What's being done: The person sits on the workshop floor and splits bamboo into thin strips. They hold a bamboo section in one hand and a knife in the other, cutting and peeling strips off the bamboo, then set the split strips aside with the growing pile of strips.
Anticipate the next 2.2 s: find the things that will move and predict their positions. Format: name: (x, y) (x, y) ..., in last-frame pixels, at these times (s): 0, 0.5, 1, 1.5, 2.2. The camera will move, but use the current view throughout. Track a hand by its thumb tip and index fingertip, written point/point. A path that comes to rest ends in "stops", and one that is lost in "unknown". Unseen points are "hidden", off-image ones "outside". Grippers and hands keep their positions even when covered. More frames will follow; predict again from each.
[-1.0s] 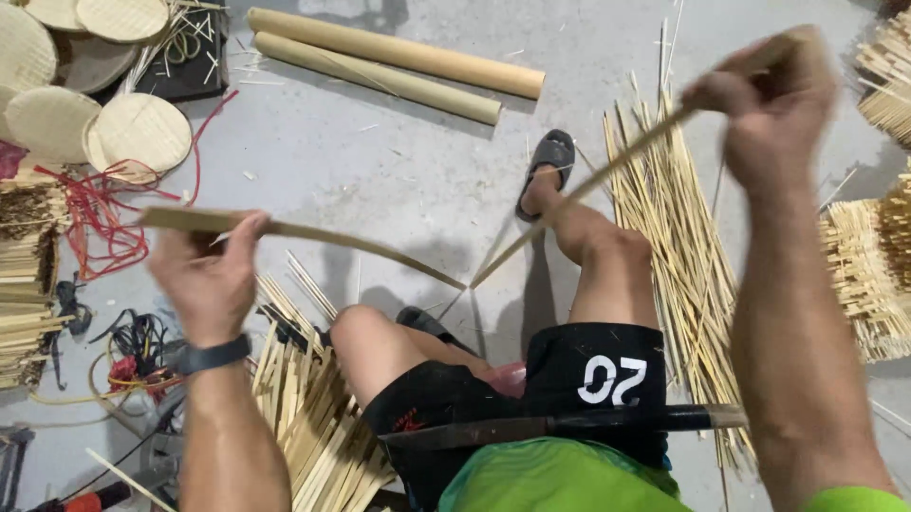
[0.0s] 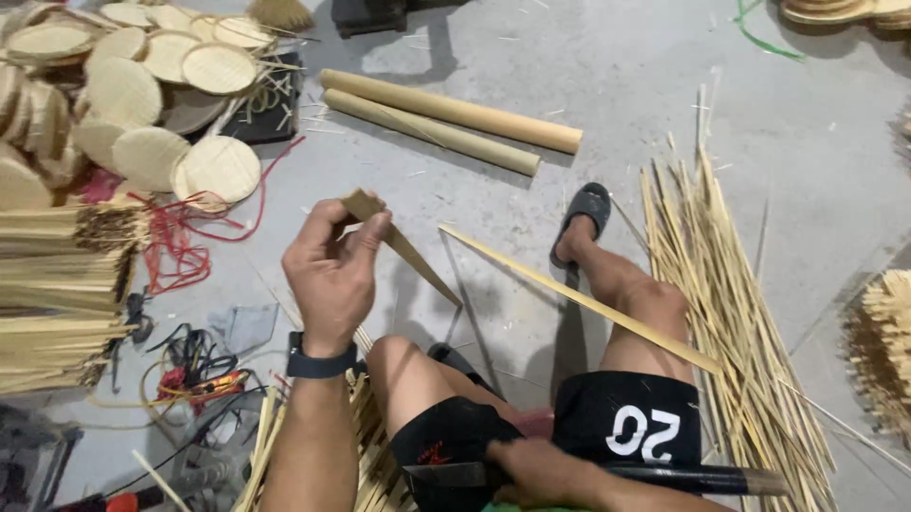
wide bamboo strip: (408, 253) (421, 265) (432, 282) (435, 291) (450, 277)
long knife with black handle: (591, 478) (541, 324) (458, 324) (453, 340) (494, 336)
left hand: (383, 219)/(368, 199) (415, 253)/(393, 231) (443, 276)/(419, 266) (440, 280)/(422, 270) (466, 277)/(469, 260)
right hand: (500, 492)/(497, 459) (536, 358)/(513, 285) (483, 310)/(442, 263) (476, 321)/(441, 271) (484, 311)/(453, 261)

